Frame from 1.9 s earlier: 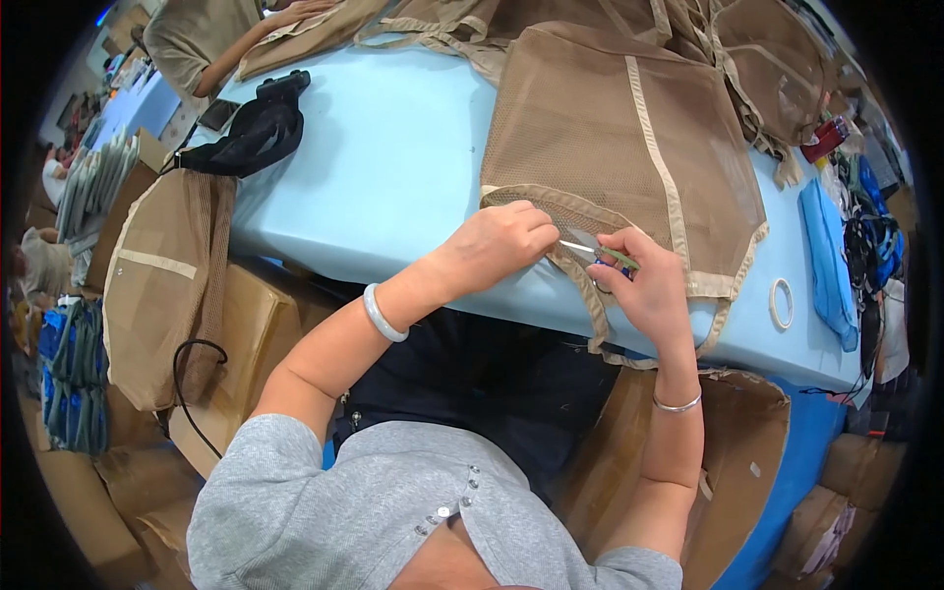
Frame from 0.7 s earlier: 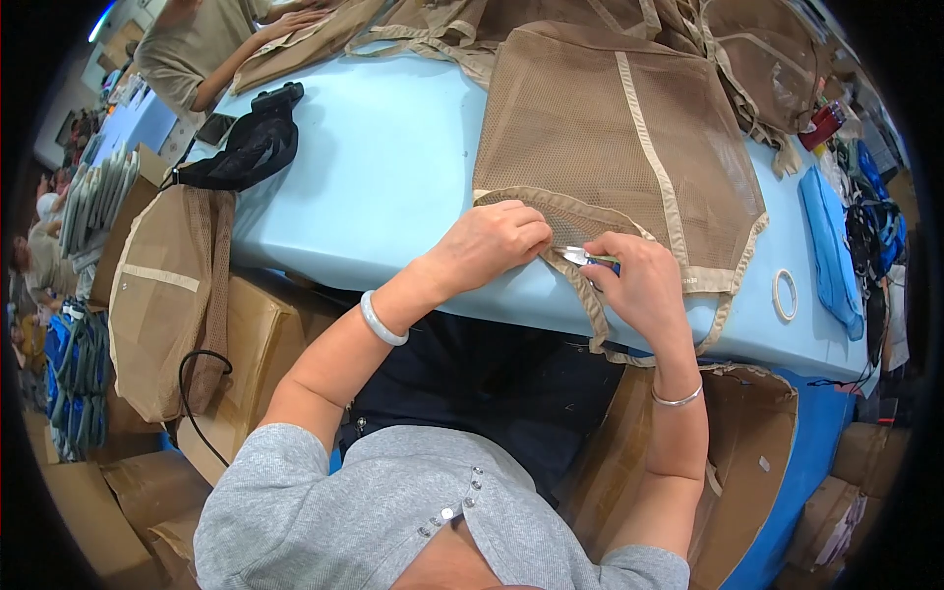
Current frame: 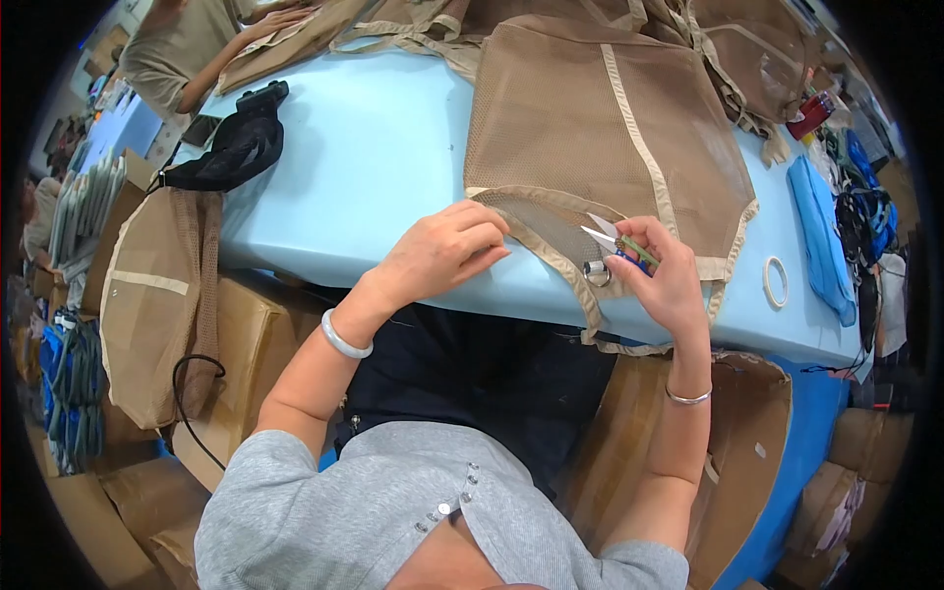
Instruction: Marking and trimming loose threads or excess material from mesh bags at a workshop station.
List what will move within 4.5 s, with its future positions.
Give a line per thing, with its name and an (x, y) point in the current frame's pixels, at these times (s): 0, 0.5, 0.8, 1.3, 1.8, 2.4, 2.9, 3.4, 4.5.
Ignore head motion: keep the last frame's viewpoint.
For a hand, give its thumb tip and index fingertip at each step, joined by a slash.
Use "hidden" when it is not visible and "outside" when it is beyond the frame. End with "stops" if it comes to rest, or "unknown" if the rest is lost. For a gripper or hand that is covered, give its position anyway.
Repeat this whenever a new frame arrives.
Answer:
thread snips with blue and green handle: (624, 249) (645, 306) (622, 318) (618, 317) (614, 313) (607, 309) (632, 336) (597, 309) (671, 261)
left hand: (499, 253)/(493, 246) (572, 298)/(580, 283) (564, 300)/(572, 287) (565, 287)/(569, 277) (569, 282)/(571, 272) (571, 282)/(568, 271) (524, 312)/(513, 306) (560, 267)/(571, 257) (600, 247)/(604, 240)
right hand: (609, 261)/(621, 233) (625, 307)/(645, 288) (605, 321)/(625, 306) (601, 317)/(623, 307) (596, 313)/(618, 306) (592, 306)/(614, 302) (610, 342)/(630, 326) (589, 307)/(608, 292) (648, 258)/(644, 260)

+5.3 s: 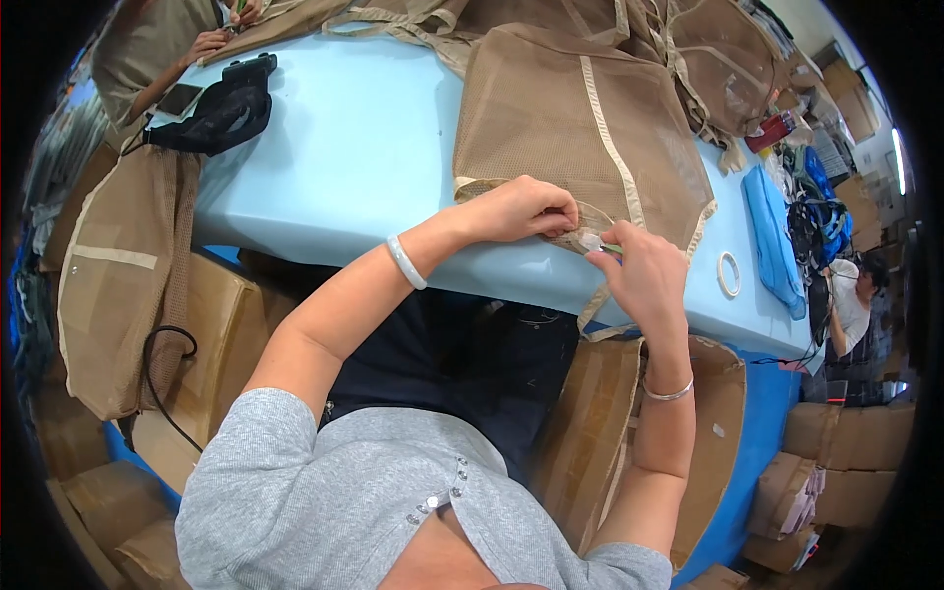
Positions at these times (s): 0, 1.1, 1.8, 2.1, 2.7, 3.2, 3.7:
thread snips with blue and green handle: (609, 249) (607, 242) (602, 220) (591, 224) (595, 213) (558, 224) (553, 224)
left hand: (569, 226)/(570, 223) (504, 201)/(506, 189) (502, 192)/(495, 191) (502, 190)/(498, 183) (512, 216)/(513, 197) (508, 203)/(509, 196) (511, 200)/(511, 197)
right hand: (593, 252)/(613, 239) (569, 254)/(603, 238) (584, 223)/(593, 231) (569, 228)/(584, 236) (573, 221)/(592, 221) (544, 230)/(566, 215) (539, 231)/(557, 220)

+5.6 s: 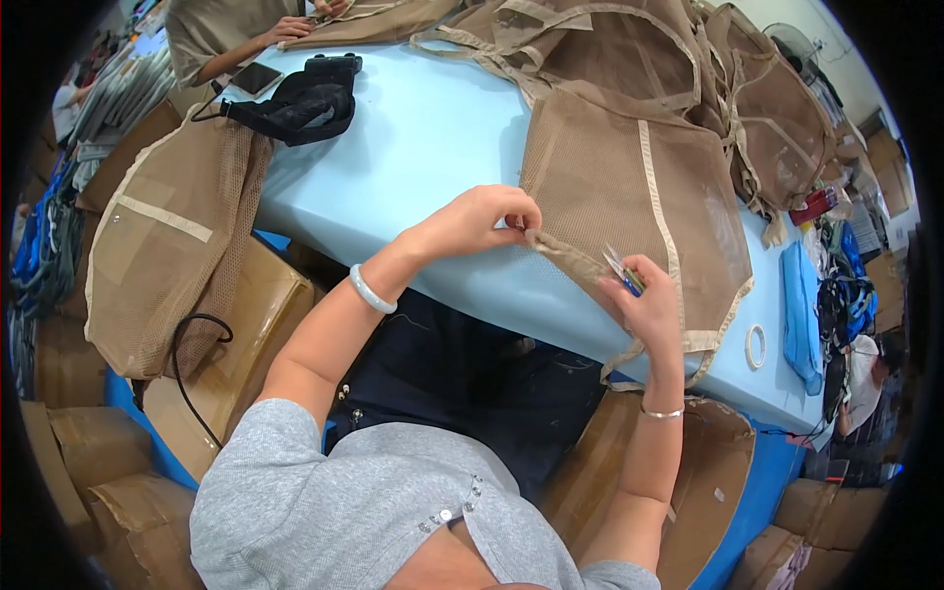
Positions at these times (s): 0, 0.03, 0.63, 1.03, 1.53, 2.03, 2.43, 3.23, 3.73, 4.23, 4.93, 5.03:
brown mesh bag with beige trim: (634, 209) (632, 210) (632, 226) (636, 229) (633, 215) (624, 194) (620, 190) (627, 185) (616, 184) (616, 194) stops
thread snips with blue and green handle: (625, 274) (625, 279) (587, 372) (581, 380) (659, 327) (634, 309) (632, 303) (699, 207) (699, 212) (658, 281) (562, 341) (568, 339)
left hand: (525, 241)/(529, 233) (522, 241)/(526, 235) (505, 258)/(508, 252) (498, 250)/(501, 246) (486, 189)/(487, 185) (484, 151)/(489, 140) (561, 313)/(570, 303) (497, 309)/(515, 295) (467, 367)/(483, 353) (470, 401)/(490, 388) (504, 424)/(524, 412) (512, 424)/(532, 414)
right hand: (600, 279)/(617, 278) (602, 282)/(619, 280) (593, 365)/(592, 347) (589, 375)/(588, 366) (655, 327)/(664, 303) (625, 307)/(635, 283) (631, 306)/(638, 290) (698, 210)/(706, 202) (692, 213)/(699, 206) (658, 286)/(663, 273) (527, 337)/(556, 332) (535, 338)/(562, 327)

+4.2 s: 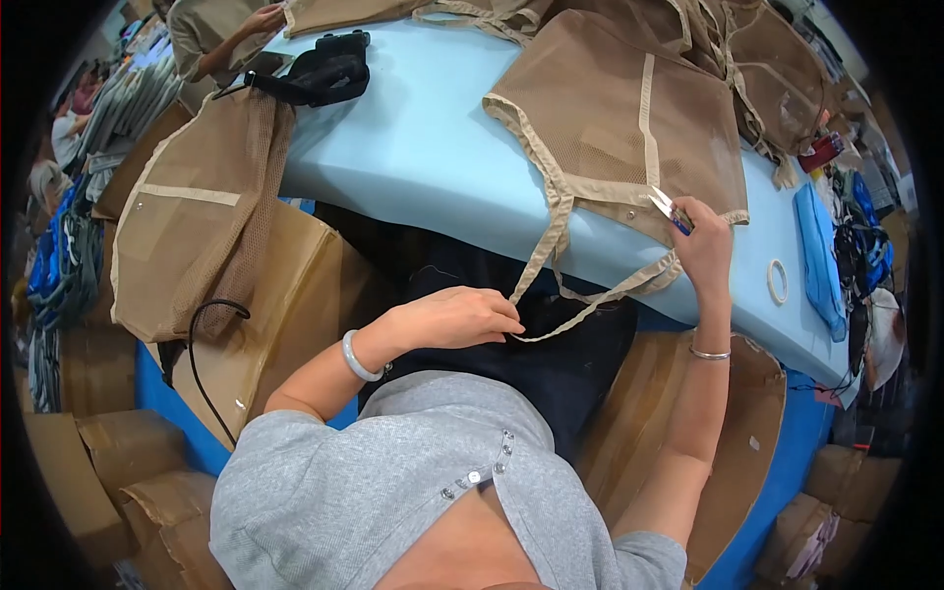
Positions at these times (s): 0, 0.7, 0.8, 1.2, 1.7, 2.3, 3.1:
thread snips with blue and green handle: (674, 214) (587, 276) (592, 274) (665, 252) (691, 234) (704, 222) (653, 218)
left hand: (501, 341)/(519, 328) (536, 364)/(555, 352) (544, 364)/(563, 353) (543, 291)/(561, 283) (560, 182)/(570, 172) (581, 156)/(584, 158) (544, 146)/(548, 140)
right hand: (674, 219)/(677, 206) (553, 273)/(581, 268) (560, 275)/(586, 263) (642, 238)/(640, 242) (671, 223)/(667, 224) (688, 220)/(683, 217) (641, 214)/(651, 218)

